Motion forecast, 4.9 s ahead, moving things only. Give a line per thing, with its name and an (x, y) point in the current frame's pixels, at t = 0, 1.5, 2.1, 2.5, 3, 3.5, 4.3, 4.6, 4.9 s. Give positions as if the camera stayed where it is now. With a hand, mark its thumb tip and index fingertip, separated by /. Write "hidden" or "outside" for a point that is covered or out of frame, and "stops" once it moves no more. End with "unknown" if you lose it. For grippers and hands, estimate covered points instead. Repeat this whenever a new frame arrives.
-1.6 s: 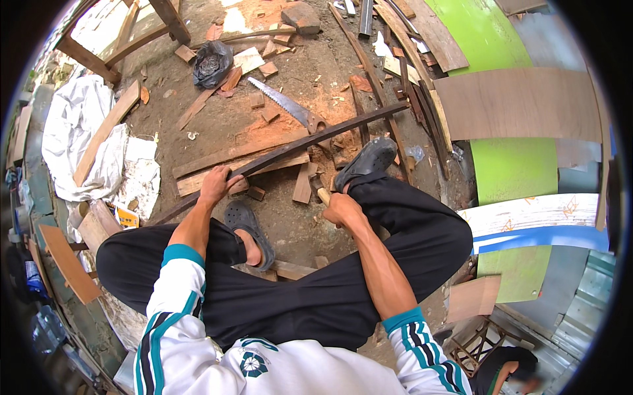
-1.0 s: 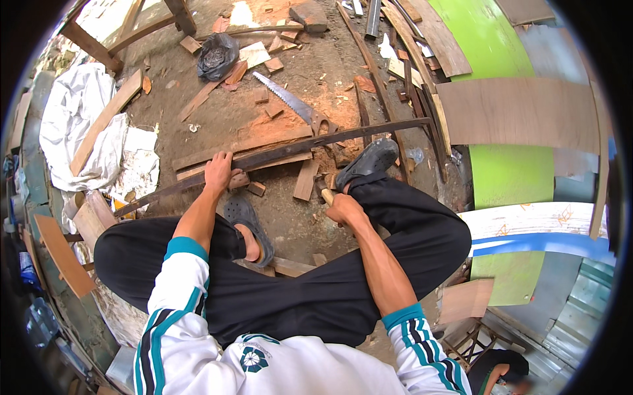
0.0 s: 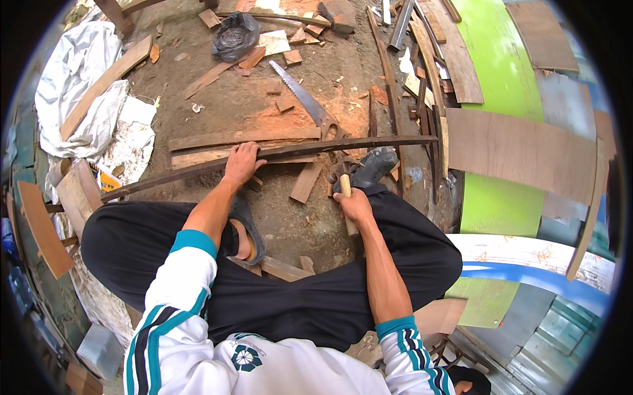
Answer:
claw hammer with wooden handle: (346, 189) (341, 155) (341, 154) (336, 183) (326, 168) (341, 190) (326, 169) stops
right hand: (335, 194)/(342, 200) (331, 162)/(340, 156) (331, 159)/(339, 149) (331, 194)/(340, 189) (326, 184)/(335, 175) (342, 203)/(349, 195) (328, 182)/(332, 175) (333, 177)/(336, 172) (335, 179)/(337, 174)

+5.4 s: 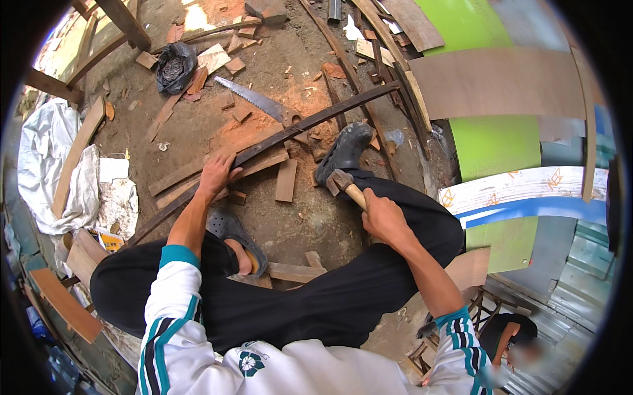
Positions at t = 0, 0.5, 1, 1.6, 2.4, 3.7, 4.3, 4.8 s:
long dark wooden strip: (251, 152) (260, 167) (249, 160) (249, 154) (248, 164) stops
claw hammer with wooden handle: (356, 196) (362, 184) (343, 175) (348, 174) (315, 150) (306, 149) (290, 164) (289, 173)
left hand: (241, 170)/(234, 153) (245, 182)/(246, 164) (229, 174)/(231, 162) (224, 168)/(225, 160) (263, 166)/(255, 151) stops
right hand: (367, 215)/(371, 204) (363, 200)/(366, 194) (347, 193)/(350, 186) (348, 190)/(353, 187) (302, 151)/(306, 160) (295, 147)/(297, 153) (295, 176)/(299, 167) (297, 180)/(302, 172)

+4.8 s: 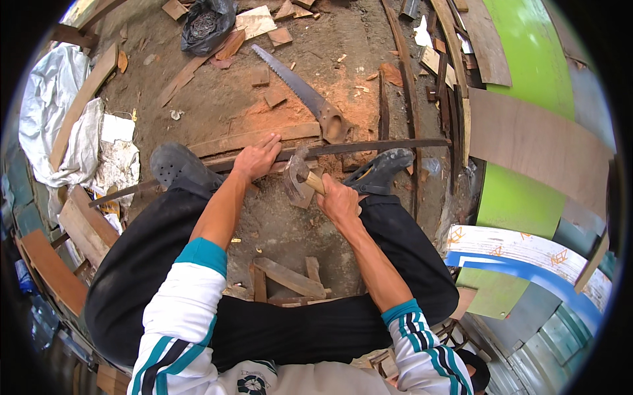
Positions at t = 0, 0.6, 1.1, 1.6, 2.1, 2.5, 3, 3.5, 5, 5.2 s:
long dark wooden strip: (272, 157) (273, 154) (274, 156) (267, 158) (269, 158) (270, 159) (269, 159) (269, 159) (296, 150) (289, 151)
claw hammer with wooden handle: (314, 182) (319, 181) (358, 181) (352, 168) (353, 161) (366, 157) (380, 151) (351, 155) (392, 249) (399, 249)
right hand: (320, 191)/(328, 184) (314, 184)/(322, 180) (337, 176)/(342, 178) (335, 168)/(337, 180) (340, 157)/(343, 166) (356, 147)/(360, 157) (370, 138)/(374, 146) (338, 142)/(345, 150) (380, 248)/(373, 256) (386, 249)/(378, 255)

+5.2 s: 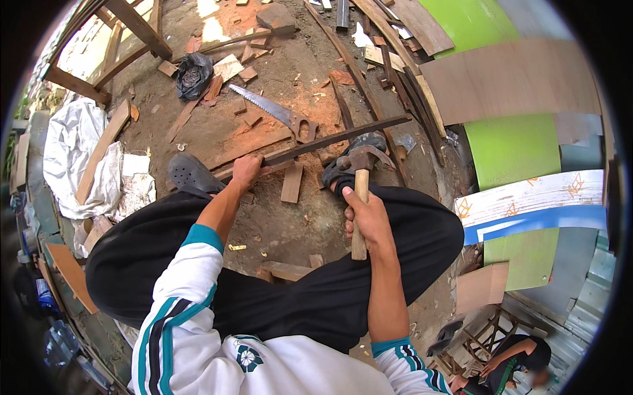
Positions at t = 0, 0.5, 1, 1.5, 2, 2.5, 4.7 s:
long dark wooden strip: (272, 159) (271, 154) (266, 154) (267, 159) (258, 166) (255, 168) (263, 168)
claw hammer with wooden handle: (361, 188) (354, 191) (363, 190) (355, 192) (326, 170) (329, 207) (331, 164)
left hand: (270, 171)/(260, 160) (253, 163)/(252, 159) (253, 167)/(248, 150) (260, 167)/(259, 153) (273, 169)/(264, 155) (276, 164)/(262, 159) (271, 172)/(260, 163)
right hand: (347, 188)/(345, 201) (339, 190)/(342, 204) (349, 188)/(348, 203) (339, 193)/(343, 207) (313, 180)/(323, 183) (322, 212)/(329, 214) (314, 167)/(316, 175)

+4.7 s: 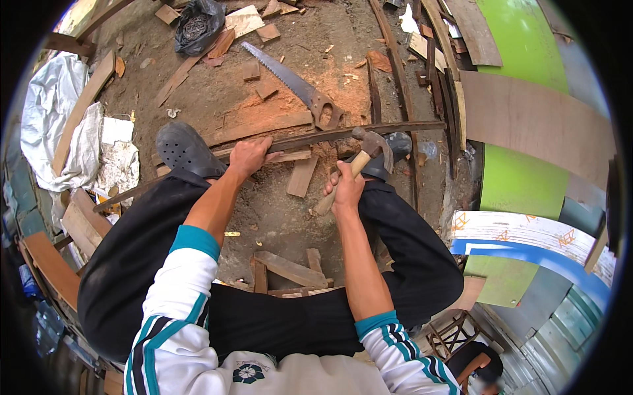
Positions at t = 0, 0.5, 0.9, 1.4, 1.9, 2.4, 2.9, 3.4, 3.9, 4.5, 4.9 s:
long dark wooden strip: (271, 147) (272, 143) (280, 140) (280, 138) (277, 129) (277, 137) (261, 145) (257, 149) (261, 147) stops
claw hammer with wooden handle: (356, 166) (352, 171) (362, 191) (394, 233) (383, 218) (374, 216) (354, 155) (344, 143) (355, 143) (364, 131) (358, 139)
left hand: (280, 153)/(269, 141) (281, 150)/(269, 139) (280, 149)/(266, 132) (276, 138)/(271, 124) (274, 142)/(269, 124) (278, 140)/(272, 130) (290, 151)/(272, 141) (290, 152)/(275, 142) (289, 152)/(273, 143) (284, 152)/(269, 145) (289, 152)/(276, 136)
right hand: (336, 165)/(337, 174) (337, 165)/(341, 170) (348, 191)/(348, 194) (380, 237)/(377, 236) (370, 227)/(366, 225) (358, 225)/(361, 233) (338, 163)/(344, 171) (330, 146)/(334, 155) (344, 132)/(347, 139) (352, 121)/(357, 128) (346, 140)/(348, 147)

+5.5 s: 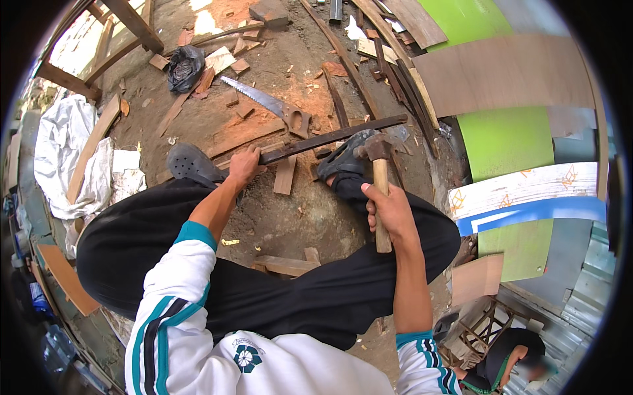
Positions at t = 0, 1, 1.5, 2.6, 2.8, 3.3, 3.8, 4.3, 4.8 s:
long dark wooden strip: (261, 159) (246, 168) hidden hidden hidden (251, 167) (251, 168) hidden hidden
claw hammer with wooden handle: (381, 179) (308, 173) (322, 173) (317, 188) (317, 191) (321, 171) (324, 164) (320, 163) (318, 172)
left hand: (265, 168)/(256, 154) (274, 182)/(260, 149) unknown
right hand: (364, 186)/(369, 197) (302, 178)/(309, 181) (309, 171)/(311, 181) (299, 191)/(304, 193) (300, 195)/(307, 195) (331, 174)/(331, 168) (331, 163)/(333, 155) (330, 159)/(329, 152) (327, 175)/(329, 167)

